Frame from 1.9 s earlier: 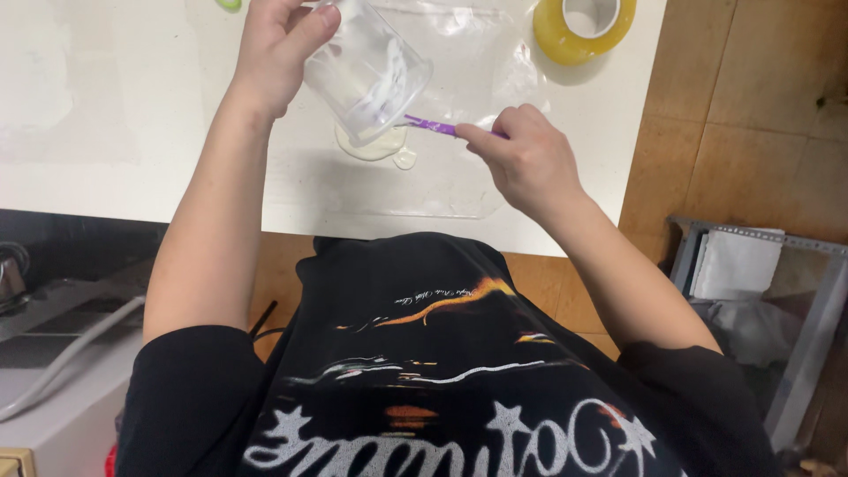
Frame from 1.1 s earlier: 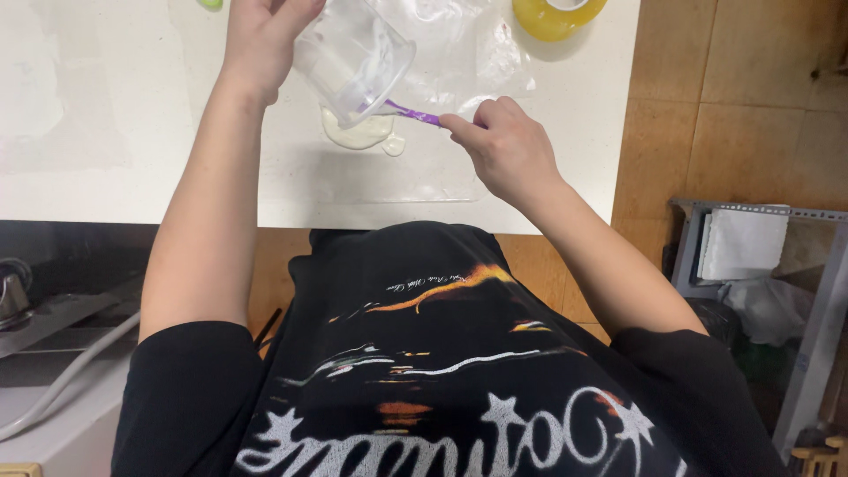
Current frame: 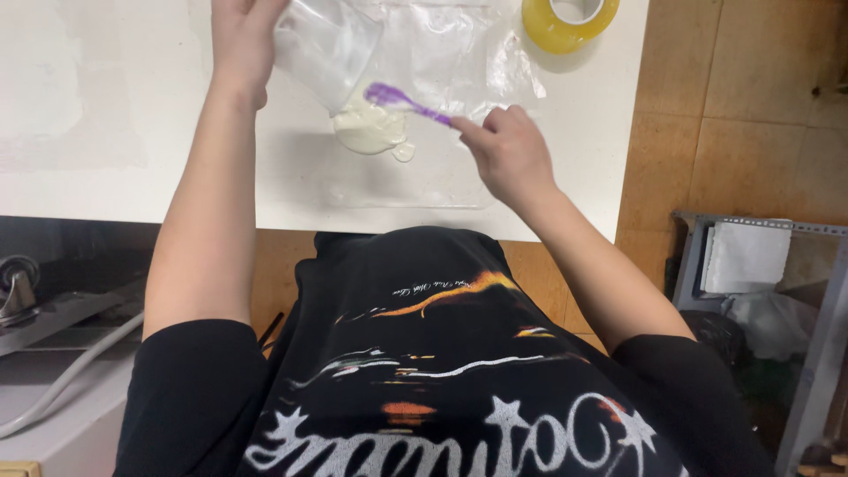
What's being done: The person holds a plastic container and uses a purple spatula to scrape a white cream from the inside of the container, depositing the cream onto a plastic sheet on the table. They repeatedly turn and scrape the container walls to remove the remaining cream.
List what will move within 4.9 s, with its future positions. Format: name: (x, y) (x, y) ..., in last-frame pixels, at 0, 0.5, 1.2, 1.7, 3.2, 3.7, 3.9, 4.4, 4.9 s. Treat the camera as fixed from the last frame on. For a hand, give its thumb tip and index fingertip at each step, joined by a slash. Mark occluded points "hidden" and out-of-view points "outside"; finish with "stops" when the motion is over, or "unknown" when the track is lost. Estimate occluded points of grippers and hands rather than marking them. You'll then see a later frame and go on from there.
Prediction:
clear plastic container: (325, 48) (305, 57) (336, 66) (310, 84) (343, 91) (317, 73) (349, 77) (287, 71) (344, 87)
purple spatula: (424, 111) (404, 124) (372, 127) (390, 110) (409, 117) (446, 144) (410, 122) (420, 154) (395, 138)
left hand: outside outside/(268, 8) (303, 18)/(293, 4) (247, 29)/(268, 15) (259, 49)/(315, 31) (232, 37)/(285, 22) (271, 43)/(329, 37) (200, 49)/(266, 34) (265, 46)/(322, 43)
right hand: (466, 140)/(454, 124) (439, 133)/(423, 122) (409, 136)/(390, 128) (437, 140)/(429, 126) (451, 153)/(464, 178) (483, 165)/(489, 198) (459, 150)/(457, 178) (472, 176)/(475, 202) (437, 171)/(425, 146)

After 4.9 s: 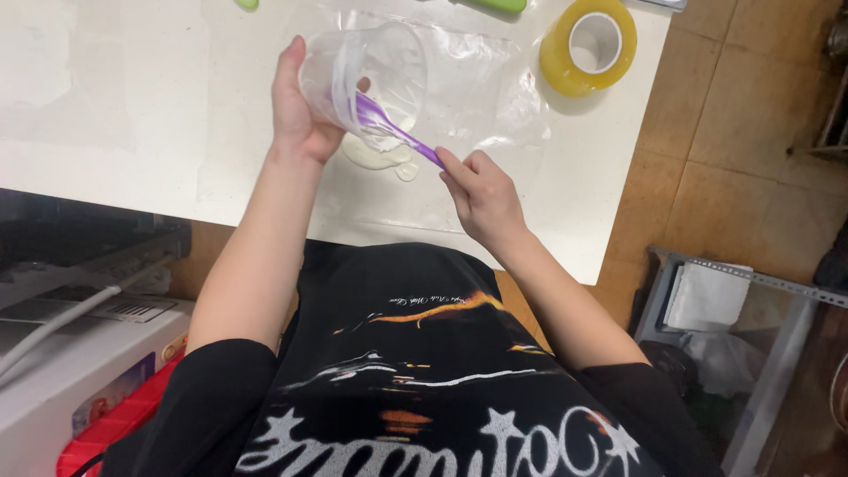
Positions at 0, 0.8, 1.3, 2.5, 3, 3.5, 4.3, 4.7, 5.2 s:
clear plastic container: (363, 82) (357, 76) (305, 41) (362, 72) (310, 57) (296, 47) (342, 77) (302, 61) (338, 72)
purple spatula: (408, 139) (410, 112) (445, 143) (426, 132) (435, 128) (429, 135) (409, 146) (426, 177) (434, 109)
left hand: (290, 30)/(347, 34) (279, 29)/(344, 30) (214, 3)/outside (284, 22)/(342, 18) (225, 14)/(285, 2) (203, 18)/(267, 9) (254, 31)/(326, 21) (207, 27)/(276, 11) (268, 19)/outside
right hand: (445, 177)/(438, 151) (456, 160)/(448, 144) (485, 185)/(478, 168) (465, 175)/(460, 156) (482, 179)/(479, 157) (474, 183)/(469, 162) (460, 176)/(457, 197) (477, 198)/(474, 220) (480, 153)/(471, 130)

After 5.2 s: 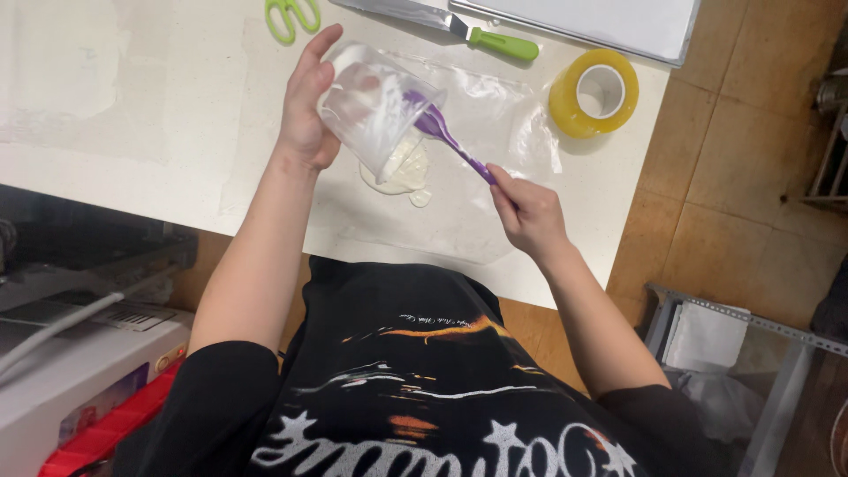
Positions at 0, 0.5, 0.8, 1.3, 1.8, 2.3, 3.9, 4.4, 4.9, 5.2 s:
clear plastic container: (376, 107) (377, 110) (360, 103) (393, 127) (396, 130) (386, 118) hidden hidden hidden (312, 97)
purple spatula: (456, 146) (422, 192) (431, 182) (423, 148) (405, 204) (441, 169) (445, 139) (445, 167) (455, 172) (470, 166)
left hand: (325, 60)/(339, 21) (325, 64)/(341, 19) (289, 49)/(322, 17) (348, 68)/(374, 66) (342, 99)/(357, 52) (321, 89)/(356, 51) unknown
right hand: (495, 188)/(488, 167) (467, 220)/(451, 212) (483, 220)/(467, 212) (462, 187)/(455, 169) (440, 233)/(419, 231) (484, 212)/(461, 216) (486, 177)/(474, 154) (489, 202)/(482, 184) (487, 200)/(483, 185) (500, 201)/(498, 184)

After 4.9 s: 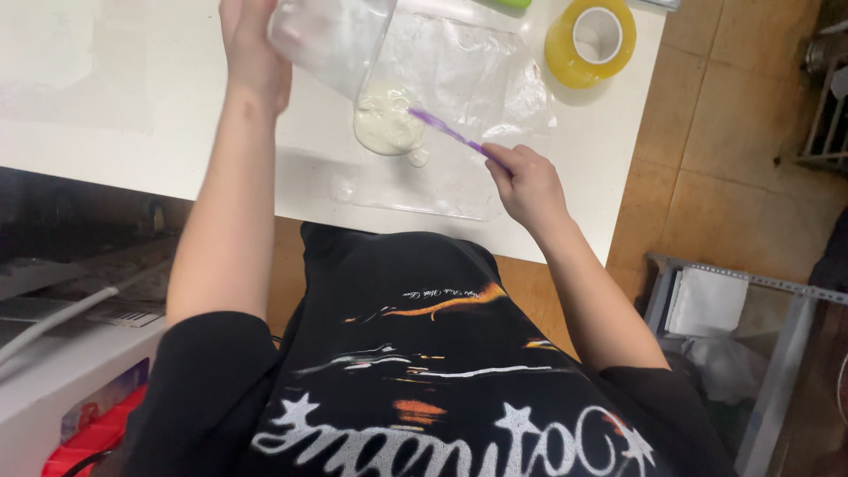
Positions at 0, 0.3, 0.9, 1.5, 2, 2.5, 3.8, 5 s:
clear plastic container: hidden (295, 53) (378, 93) (417, 93) (419, 136) (419, 98) (432, 172) (423, 135)
purple spatula: (454, 135) (471, 124) (428, 149) (506, 77) (483, 59) (491, 88) (539, 119) (489, 79)
right hand: (490, 164)/(485, 148) (505, 161)/(502, 143) (482, 156)/(470, 171) (557, 87)/(552, 87) (546, 77)/(547, 59) (539, 106)/(542, 98) (630, 120)/(587, 98) (523, 92)/(529, 85)

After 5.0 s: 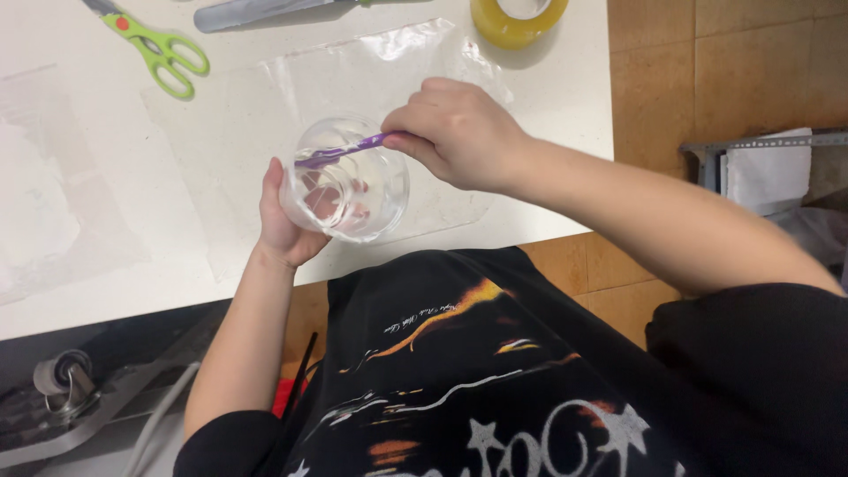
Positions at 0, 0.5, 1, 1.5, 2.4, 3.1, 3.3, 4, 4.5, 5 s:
clear plastic container: (346, 180) (348, 218) (290, 198) (325, 207) (321, 192) (254, 207) (277, 184) (336, 179) (322, 178) (310, 162)
purple spatula: (352, 148) (305, 188) (314, 190) (341, 177) (359, 243) (386, 196) (389, 201) (407, 140) (403, 209) (379, 176)
left hand: (269, 157)/(342, 155) (299, 165)/(355, 186) (209, 160)/(285, 149) (252, 156)/(323, 167) (253, 198)/(277, 139) (204, 248)/(193, 178) (195, 205)/(222, 152) (274, 146)/(317, 147) (259, 148)/(295, 135) (237, 151)/(280, 126)
right hand: (389, 146)/(392, 136) (359, 186)/(341, 176) (398, 189)/(375, 176) (401, 163)/(361, 159) (411, 241)/(410, 266) (444, 217)/(443, 242) (448, 218)/(445, 241) (460, 144)/(477, 137) (448, 214)/(449, 220) (443, 206)/(428, 191)

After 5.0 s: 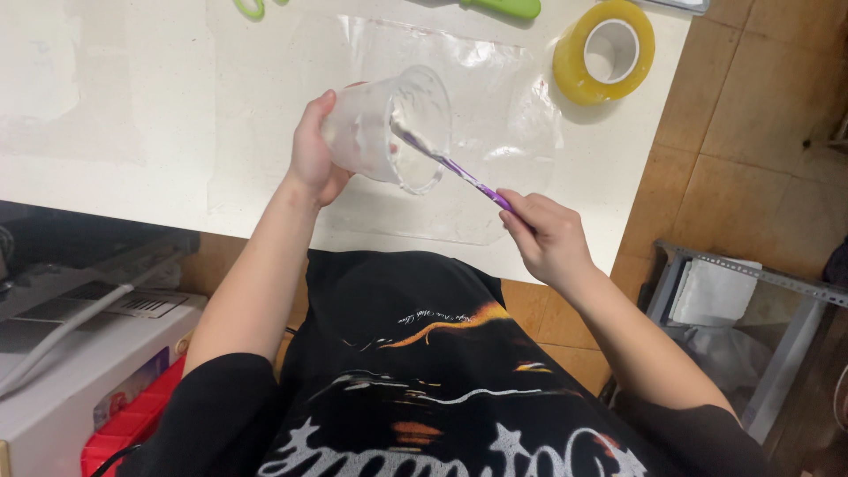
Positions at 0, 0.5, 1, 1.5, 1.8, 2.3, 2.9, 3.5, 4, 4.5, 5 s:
clear plastic container: (388, 130) (371, 106) (351, 101) (367, 95) (336, 85) (368, 125) (254, 114) (279, 174) (355, 182) (294, 153) (257, 136)
purple spatula: (454, 167) (477, 180) (483, 163) (449, 162) (478, 165) (448, 173) (439, 173) (444, 159) (410, 199) (321, 141) (258, 197)
left hand: (327, 93)/(371, 84) (300, 72)/(351, 65) (278, 68)/(325, 53) (292, 70)/(355, 68) (265, 62)/(318, 49) (317, 89)/(351, 44) (174, 100)/(198, 46) (192, 185)/(235, 138) (281, 149)/(333, 134) (210, 104)/(282, 89) (172, 97)/(251, 56)
right hand: (504, 216)/(495, 197) (534, 226)/(511, 203) (526, 216)/(518, 191) (492, 220)/(488, 195) (515, 218)/(512, 196) (498, 202)/(486, 188) (481, 211)/(476, 193) (483, 203)/(474, 196) (449, 225)/(454, 217) (362, 180)/(374, 172) (296, 219)/(277, 239)

